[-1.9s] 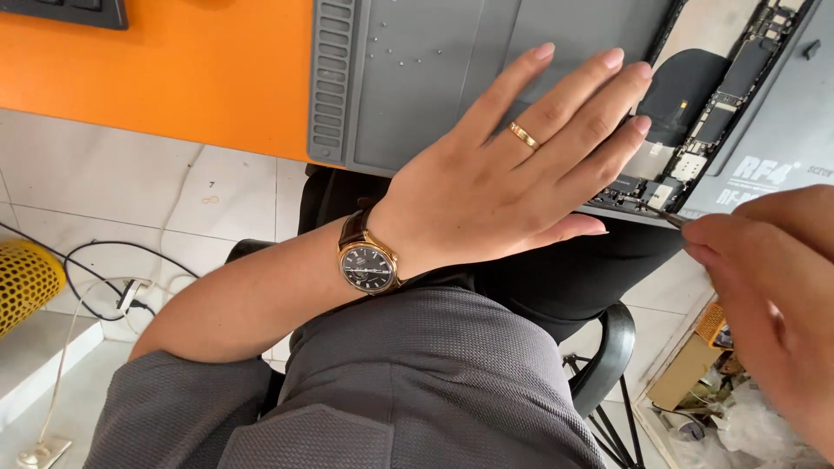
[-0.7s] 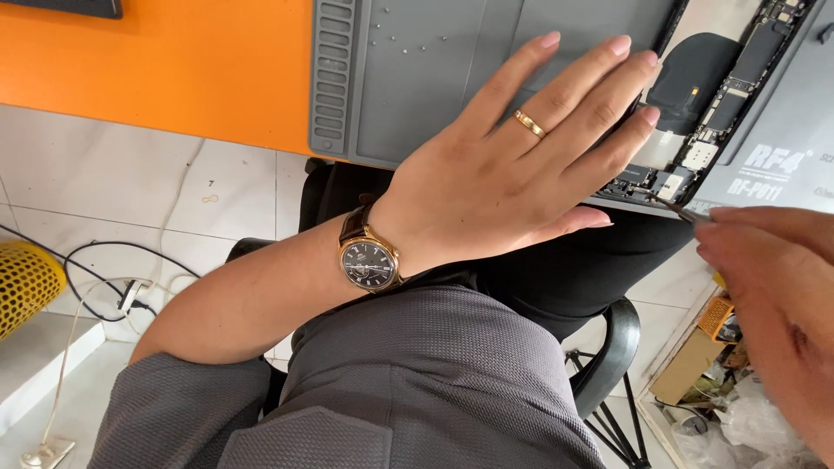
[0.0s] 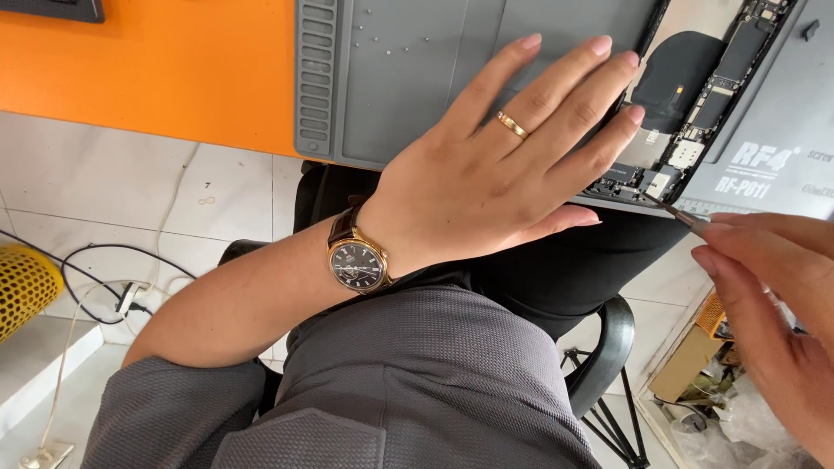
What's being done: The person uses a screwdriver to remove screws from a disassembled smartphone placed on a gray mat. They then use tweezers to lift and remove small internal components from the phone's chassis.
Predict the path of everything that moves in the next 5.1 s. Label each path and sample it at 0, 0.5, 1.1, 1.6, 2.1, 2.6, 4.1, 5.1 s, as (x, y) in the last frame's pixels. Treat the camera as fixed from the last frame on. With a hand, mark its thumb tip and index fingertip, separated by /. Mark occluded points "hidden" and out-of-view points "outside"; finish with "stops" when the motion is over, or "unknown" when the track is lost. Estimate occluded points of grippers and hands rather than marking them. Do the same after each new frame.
silver precision screwdriver: (691, 221) (701, 225) (708, 222) (749, 217) (747, 200) (740, 228) (741, 243) (754, 245)
left hand: (610, 208)/(633, 106) (604, 204)/(633, 107) (605, 203)/(635, 108) (602, 207)/(632, 108) (606, 202)/(639, 106) (606, 201)/(639, 105) (669, 180)/(688, 140) (661, 184)/(679, 116)
right hand: (712, 267)/(710, 227) (726, 268)/(721, 228) (732, 263)/(727, 227) (772, 225)/(770, 211) (782, 197)/(757, 193) (754, 219)/(744, 213) (788, 260)/(760, 236) (749, 238)/(734, 231)

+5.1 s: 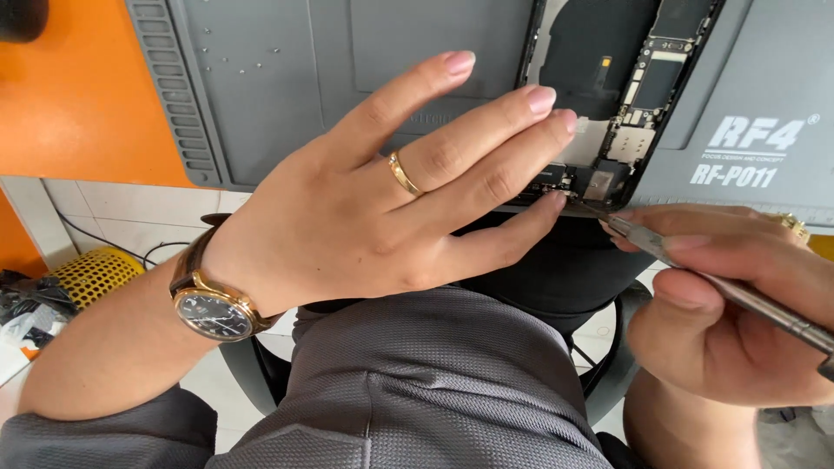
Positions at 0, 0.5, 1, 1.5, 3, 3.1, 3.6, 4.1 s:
silver precision screwdriver: (704, 271) (697, 259) (678, 265) (655, 260) (609, 226) (590, 215) (627, 232) (626, 222)
left hand: (567, 202)/(567, 121) (531, 204)/(555, 181) (503, 209)/(508, 197) (506, 182)/(480, 127) (502, 210)/(458, 148) (499, 202)/(457, 152) (468, 166)/(418, 182) (412, 160)/(406, 196)
right hand: (689, 265)/(689, 248) (705, 264)/(704, 247) (658, 262)/(674, 244) (643, 262)/(661, 246) (600, 277)/(600, 188) (615, 274)/(613, 191) (674, 293)/(626, 259) (652, 274)/(639, 232)

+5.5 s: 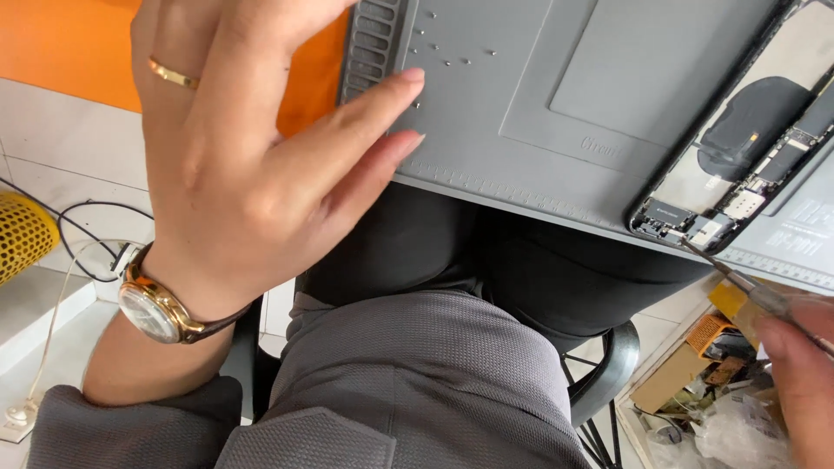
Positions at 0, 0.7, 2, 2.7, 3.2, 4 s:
silver precision screwdriver: (766, 298) (739, 285) (731, 273) (734, 269) (563, 208) (582, 194)
left hand: (409, 113)/(406, 85) (539, 180)/(555, 180) (482, 158)/(500, 173) (472, 142)/(493, 159) (312, 123)/(410, 88) (382, 104)/(432, 114)
right hand: (773, 328)/(760, 299) (737, 320)/(745, 289) (773, 304)/(726, 243) (787, 334)/(735, 294) (587, 207)/(591, 223) (584, 184)/(602, 190)

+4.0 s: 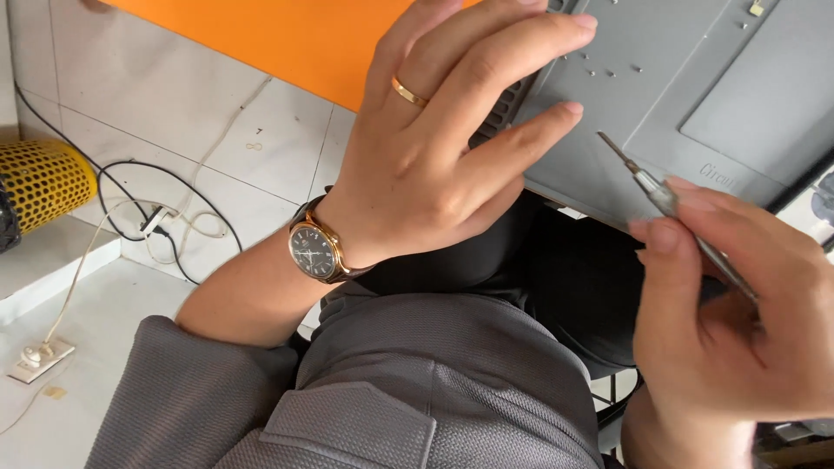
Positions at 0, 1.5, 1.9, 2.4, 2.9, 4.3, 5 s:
silver precision screwdriver: (678, 215) hidden (789, 306) (782, 297) (781, 287) outside outside
left hand: (522, 101)/(561, 117) (491, 115)/(589, 107) (483, 119)/(578, 112) (483, 116)/(578, 108) (418, 75)/(507, 35) (607, 234)/(650, 209) (783, 261)/outside
right hand: (681, 206)/(701, 214) (766, 445)/outside (737, 266)/(748, 269) (735, 267)/(743, 273) (719, 265)/(730, 273) outside outside

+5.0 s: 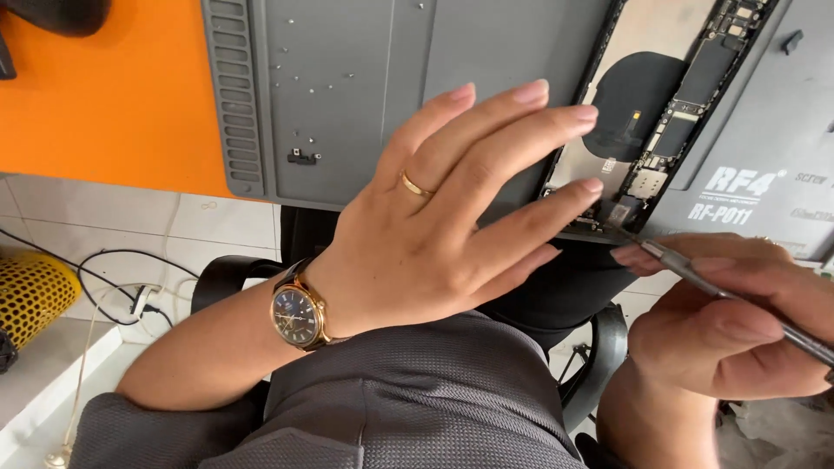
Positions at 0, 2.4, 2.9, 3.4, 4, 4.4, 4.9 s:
metal tweezers: hidden hidden hidden (782, 231) (654, 327) (645, 330) (603, 311)
left hand: (565, 220)/(596, 184) (546, 203)/(573, 190) (564, 210)/(572, 187) (568, 199)/(569, 188) (574, 185)/(569, 186) (571, 184)/(562, 185) (572, 186)/(560, 193)
right hand: (764, 316)/(721, 274) outside unknown

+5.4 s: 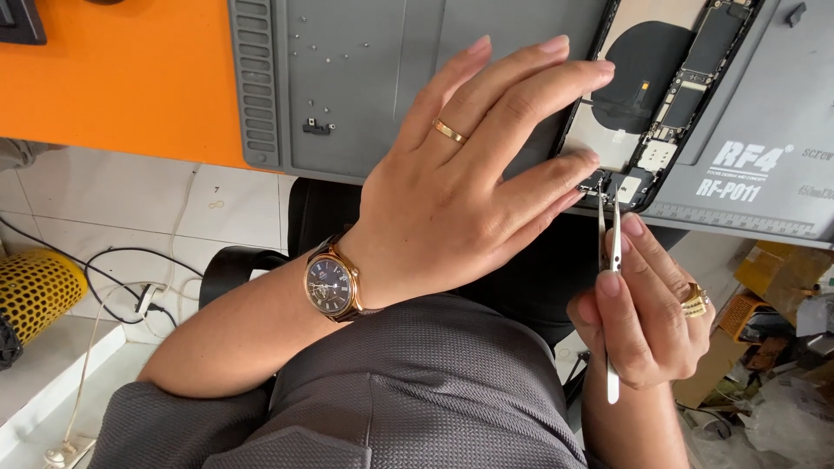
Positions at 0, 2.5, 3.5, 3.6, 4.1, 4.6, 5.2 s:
metal tweezers: (610, 284) hidden (802, 138) (799, 137) (767, 211) (704, 281) (684, 276)
black rectangular Taptic Engine module: hidden (223, 21) (241, 16) (244, 21) (250, 26) stops
left hand: (588, 158)/(576, 167) (208, 32)/outside (207, 34)/(216, 34) (221, 51)/(224, 38) (340, 138)/(357, 83) (584, 180)/(603, 144) (574, 180)/(592, 144)

